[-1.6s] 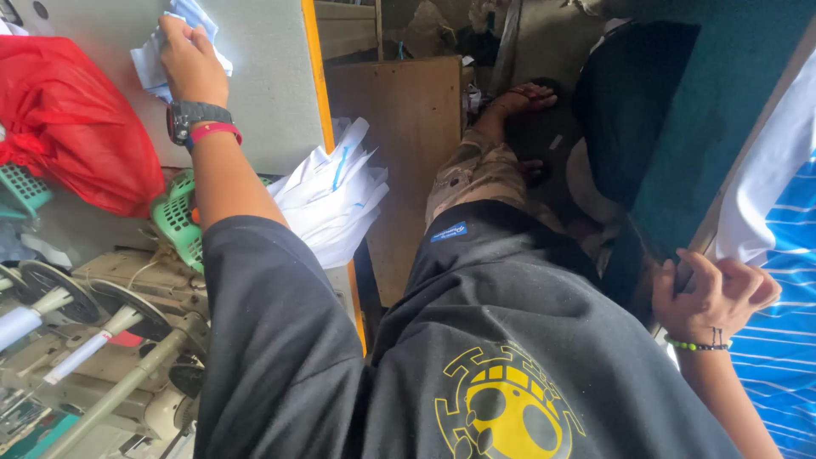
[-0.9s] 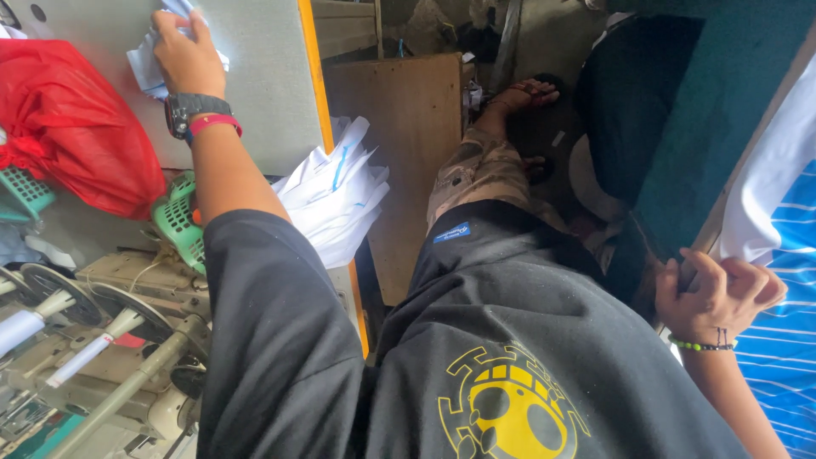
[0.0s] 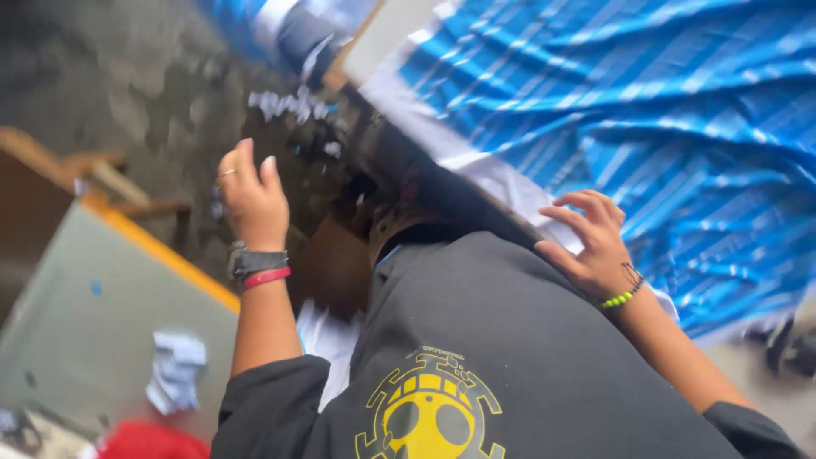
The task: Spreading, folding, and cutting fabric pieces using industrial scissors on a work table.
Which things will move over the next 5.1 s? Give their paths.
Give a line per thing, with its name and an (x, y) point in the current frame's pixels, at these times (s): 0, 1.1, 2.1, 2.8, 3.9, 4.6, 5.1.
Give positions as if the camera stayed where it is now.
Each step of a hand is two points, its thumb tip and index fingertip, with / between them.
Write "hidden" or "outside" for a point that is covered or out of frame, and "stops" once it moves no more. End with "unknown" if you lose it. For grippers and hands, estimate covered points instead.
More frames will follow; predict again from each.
blue and white striped fabric panel: (625, 128) (599, 135) (597, 100) (559, 129) (565, 131) (607, 149) (568, 127)
left hand: (265, 160)/(248, 142) outside (557, 62)/(555, 2) (578, 116)/(598, 63) (547, 21)/outside outside outside
right hand: (537, 246)/(542, 212) outside (766, 227)/(812, 214) outside unknown

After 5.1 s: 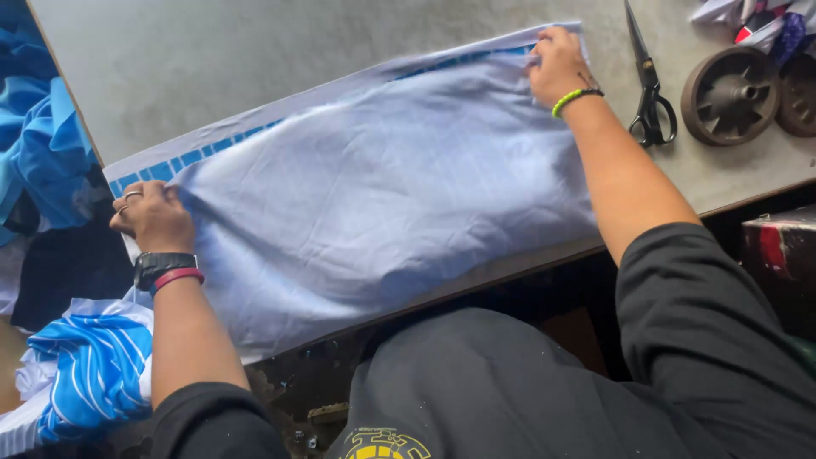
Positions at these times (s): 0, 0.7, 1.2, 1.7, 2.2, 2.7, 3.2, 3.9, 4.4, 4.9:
blue and white striped fabric panel: (370, 198) (385, 149) (395, 51) outside outside outside outside outside outside outside
left hand: (169, 190)/(164, 187) (189, 241)/(176, 243) (187, 430)/(174, 428) unknown
right hand: (534, 61)/(531, 58) outside unknown

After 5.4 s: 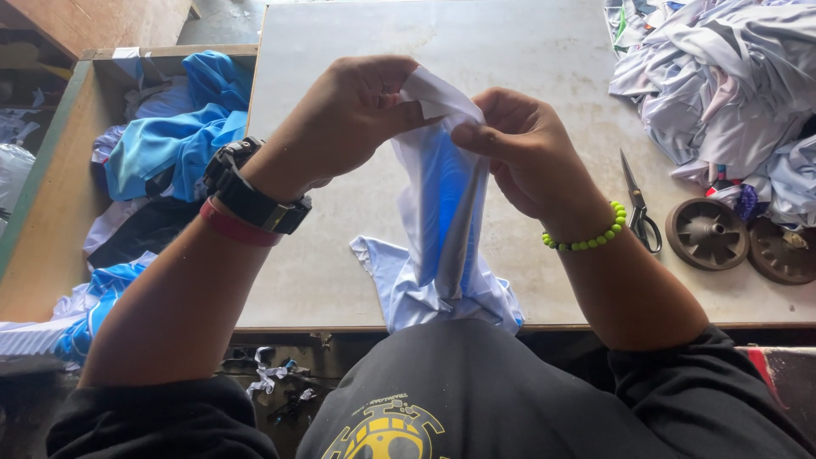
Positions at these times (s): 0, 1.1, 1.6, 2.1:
blue and white striped fabric panel: (440, 217) (444, 210) (415, 151) (331, 85)
left hand: (436, 110)/(443, 101) (457, 105)/(440, 109) unknown
right hand: (463, 132)/(460, 128) (477, 113)/(489, 113) (467, 139)/(481, 125) (437, 178)/(442, 144)

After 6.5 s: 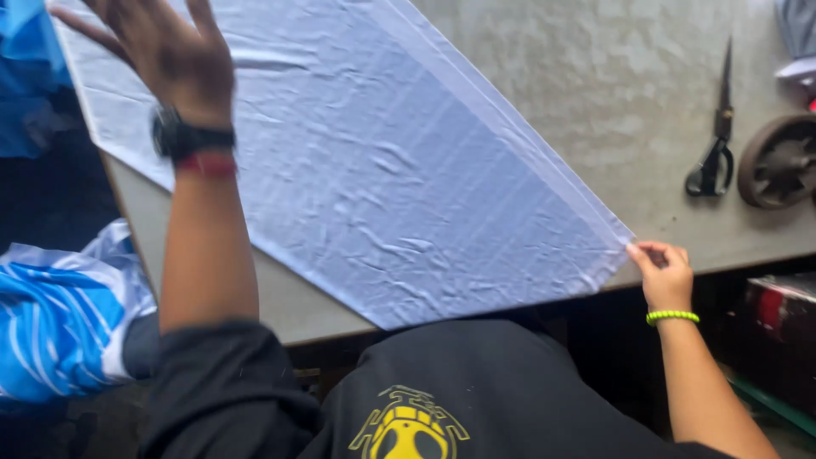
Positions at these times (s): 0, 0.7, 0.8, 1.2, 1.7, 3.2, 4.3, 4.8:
blue and white striped fabric panel: (370, 166) (392, 190) stops
large black-handled scissors: (719, 134) (701, 176) (705, 209) (677, 317) (646, 285) (625, 270) (591, 235) (575, 218)
right hand: (633, 244)/(642, 242) (694, 201)/(698, 191) (700, 241)/(695, 238) (693, 356)/(699, 351) (668, 324)/(675, 316) (640, 311)/(653, 309) (608, 276)/(622, 274) (595, 261)/(607, 260)

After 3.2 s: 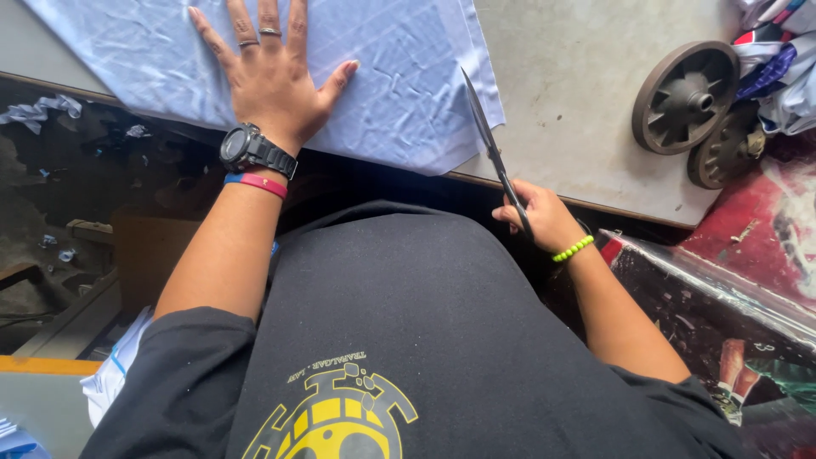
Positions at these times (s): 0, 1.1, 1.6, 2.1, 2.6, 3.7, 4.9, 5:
large black-handled scissors: (495, 156) (471, 86) (458, 47) (444, 6) outside outside outside outside
left hand: (362, 59)/outside (360, 57)/outside (358, 58)/outside (358, 57)/outside (350, 58)/outside (347, 54)/outside stops
right hand: (494, 214)/(508, 215) (474, 154)/(489, 157) (464, 125)/(478, 127) (456, 89)/(470, 93) (442, 54)/(455, 60) outside outside outside

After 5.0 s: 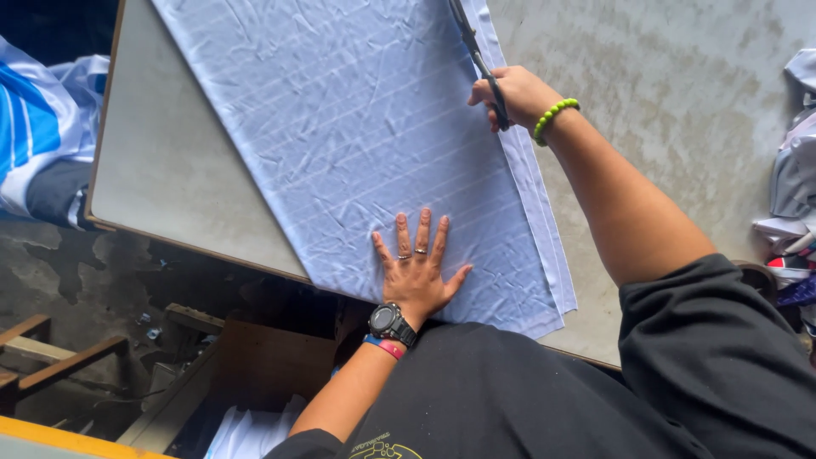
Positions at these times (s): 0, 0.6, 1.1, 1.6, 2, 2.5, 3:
large black-handled scissors: (472, 45) outside outside outside outside outside outside
right hand: (472, 101)/(483, 104) (457, 62)/(462, 68) (442, 17)/(451, 22) outside outside outside outside

